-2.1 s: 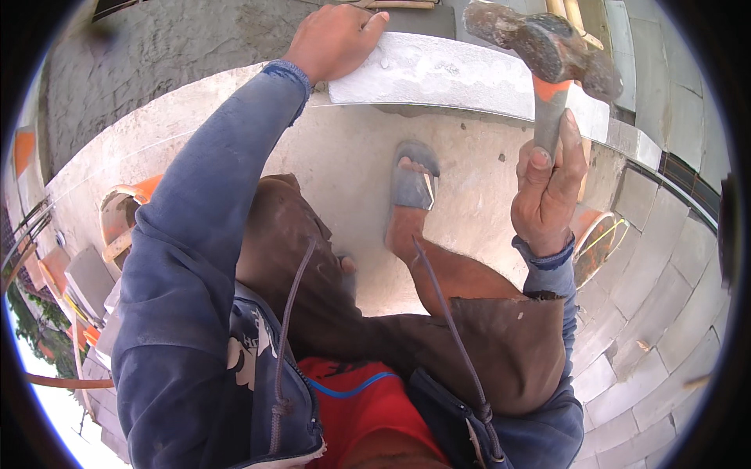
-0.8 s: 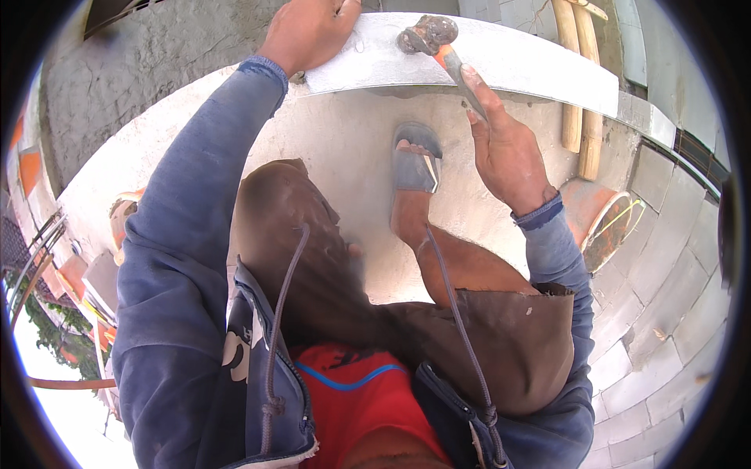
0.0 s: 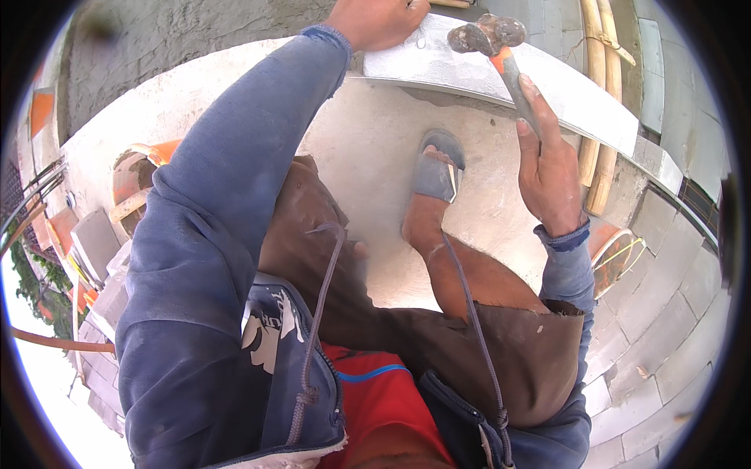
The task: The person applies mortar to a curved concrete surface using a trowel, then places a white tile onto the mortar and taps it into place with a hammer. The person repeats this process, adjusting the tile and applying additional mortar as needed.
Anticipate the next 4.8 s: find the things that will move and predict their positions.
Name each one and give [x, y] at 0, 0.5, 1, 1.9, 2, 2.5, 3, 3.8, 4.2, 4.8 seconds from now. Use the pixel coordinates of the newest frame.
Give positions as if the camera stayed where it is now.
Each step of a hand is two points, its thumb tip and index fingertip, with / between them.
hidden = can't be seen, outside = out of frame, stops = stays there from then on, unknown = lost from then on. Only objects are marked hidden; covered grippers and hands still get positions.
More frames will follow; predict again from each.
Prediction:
hammer with orange and grey handle: [502, 62] [537, 160] [488, 191] stops
wooden-handled trowel: hidden [133, 204] [156, 196] [167, 223] [157, 235] [146, 174] [256, 149] [438, 153] [428, 137] [419, 138]
orange mortar bucket with yellow handle and green grip: [143, 176] [143, 176] [143, 176] [143, 176] [143, 176] [160, 243] [173, 210] [167, 212] stops
left hand: outside/[398, 13] [384, 15]/[368, 20] [143, 213]/[135, 200] [202, 278]/[199, 268] [204, 281]/[196, 275] [203, 260]/[201, 247] [190, 270]/[187, 252] [331, 117]/[339, 38] [390, 68]/[406, 9] [392, 66]/[406, 14]
right hand: [523, 129]/[526, 82] [520, 175]/[522, 169] [513, 202]/[523, 195] [186, 268]/[211, 261] [185, 256]/[201, 248] [190, 149]/[170, 132] [309, 150]/[286, 130] [453, 176]/[439, 176] [428, 156]/[419, 159] [427, 149]/[420, 146]

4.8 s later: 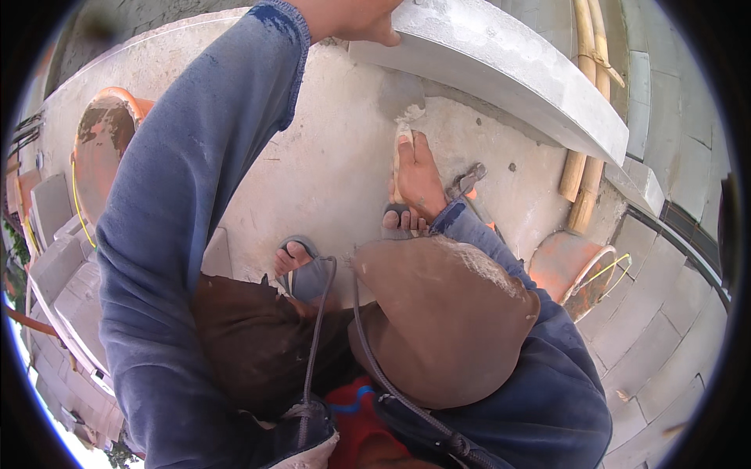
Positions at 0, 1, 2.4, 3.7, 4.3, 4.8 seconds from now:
wooden-handled trowel: [405, 122] [413, 119] [338, 137] [442, 133] [429, 118] [434, 122]
right hand: [411, 137]/[403, 137] [414, 132]/[414, 126] [357, 144]/[357, 141] [449, 163]/[440, 159] [430, 140]/[423, 137] [434, 134]/[425, 132]

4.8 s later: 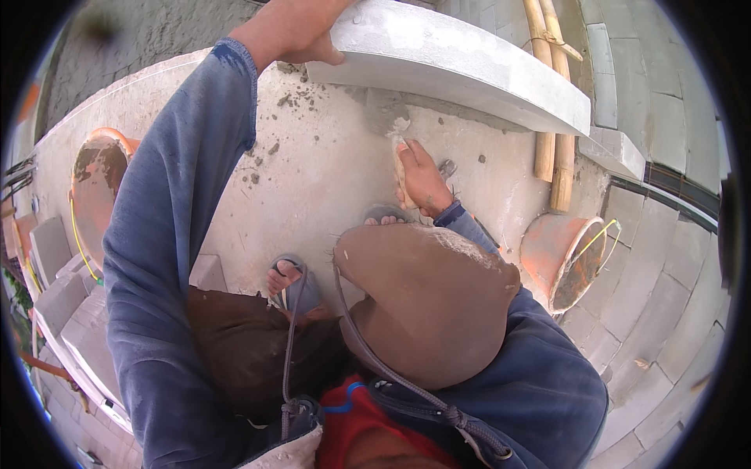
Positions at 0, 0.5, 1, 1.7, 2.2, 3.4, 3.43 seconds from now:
wooden-handled trowel: [395, 128] [392, 130] [393, 122] [387, 115] [362, 110] [202, 136] [214, 130]
right hand: [396, 138]/[389, 138] [392, 135]/[388, 133] [388, 132]/[381, 135] [383, 119]/[379, 119] [364, 111]/[363, 113] [257, 120]/[213, 128] [276, 120]/[229, 123]

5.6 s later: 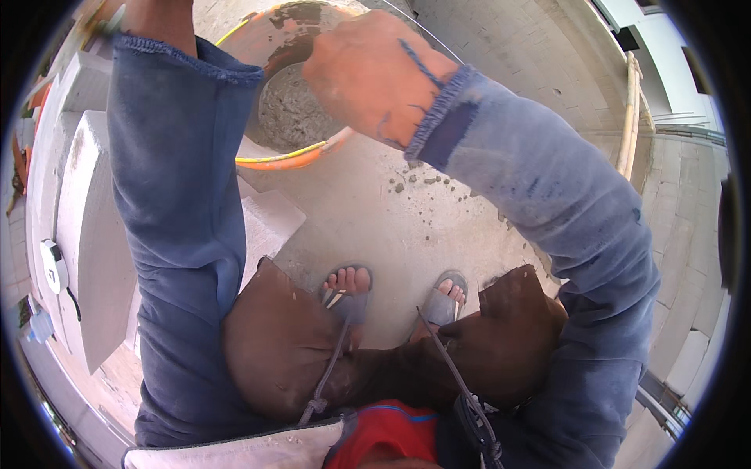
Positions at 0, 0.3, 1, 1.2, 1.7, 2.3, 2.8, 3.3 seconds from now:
hammer with orange and grey handle: hidden hidden [474, 291] [472, 291] [609, 204] [568, 193] [574, 194] [572, 184]
right hand: [344, 82]/[343, 82] [345, 159]/[349, 142] [481, 315]/[491, 312] [480, 320]/[485, 317] [603, 253]/[602, 240] [573, 231]/[573, 231] [579, 234]/[578, 231] [575, 227]/[576, 225]

